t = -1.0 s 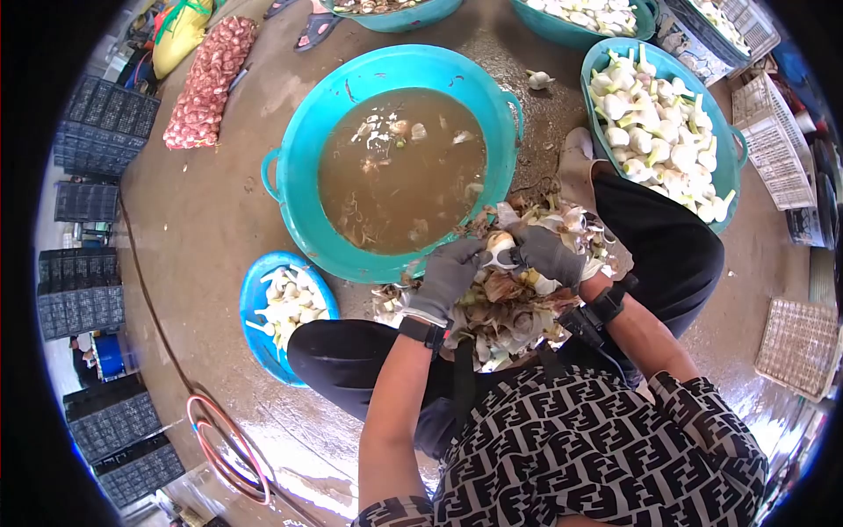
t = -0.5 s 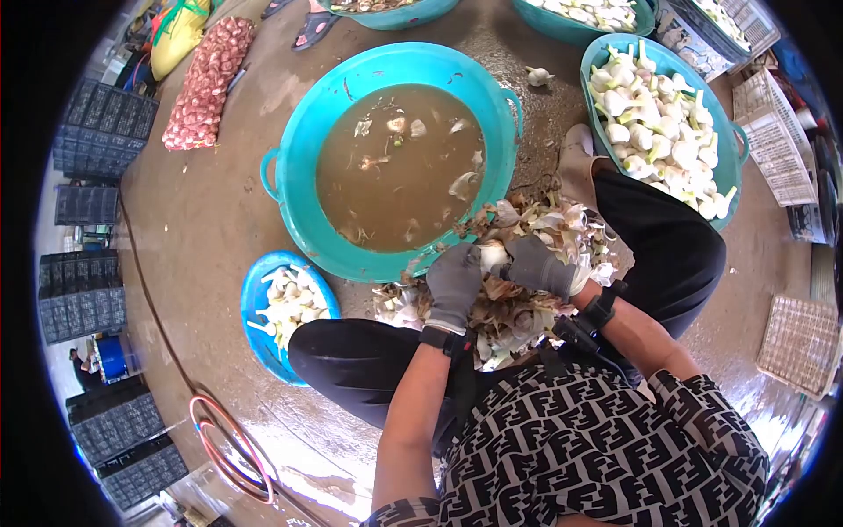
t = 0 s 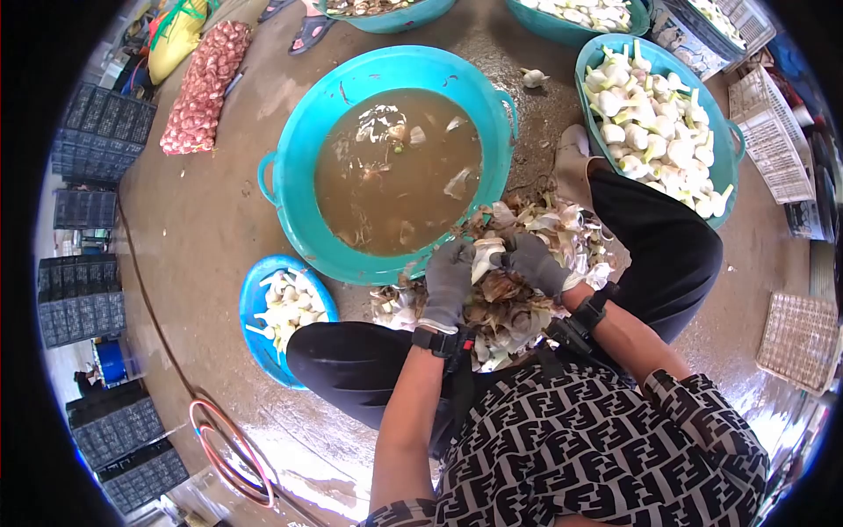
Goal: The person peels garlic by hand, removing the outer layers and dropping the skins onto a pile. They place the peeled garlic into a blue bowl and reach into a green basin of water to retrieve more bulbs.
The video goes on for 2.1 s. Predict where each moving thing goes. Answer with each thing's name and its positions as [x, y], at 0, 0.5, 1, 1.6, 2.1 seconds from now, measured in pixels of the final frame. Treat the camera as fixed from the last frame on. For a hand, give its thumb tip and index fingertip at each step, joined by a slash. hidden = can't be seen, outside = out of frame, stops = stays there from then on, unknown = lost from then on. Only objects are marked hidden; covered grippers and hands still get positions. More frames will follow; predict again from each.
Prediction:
large white garlic bulb: [489, 252] [477, 244] [496, 229] hidden hidden
small white garlic piece with stem: hidden [453, 264] [415, 231] hidden hidden
left hand: [471, 244]/[465, 243] [456, 256]/[449, 244] [429, 239]/[439, 228] [383, 178]/[373, 162] [450, 216]/[436, 190]
right hand: [491, 259]/[497, 249] [504, 244]/[484, 247] [515, 256]/[507, 240] [539, 171]/[517, 174] [477, 215]/[477, 209]

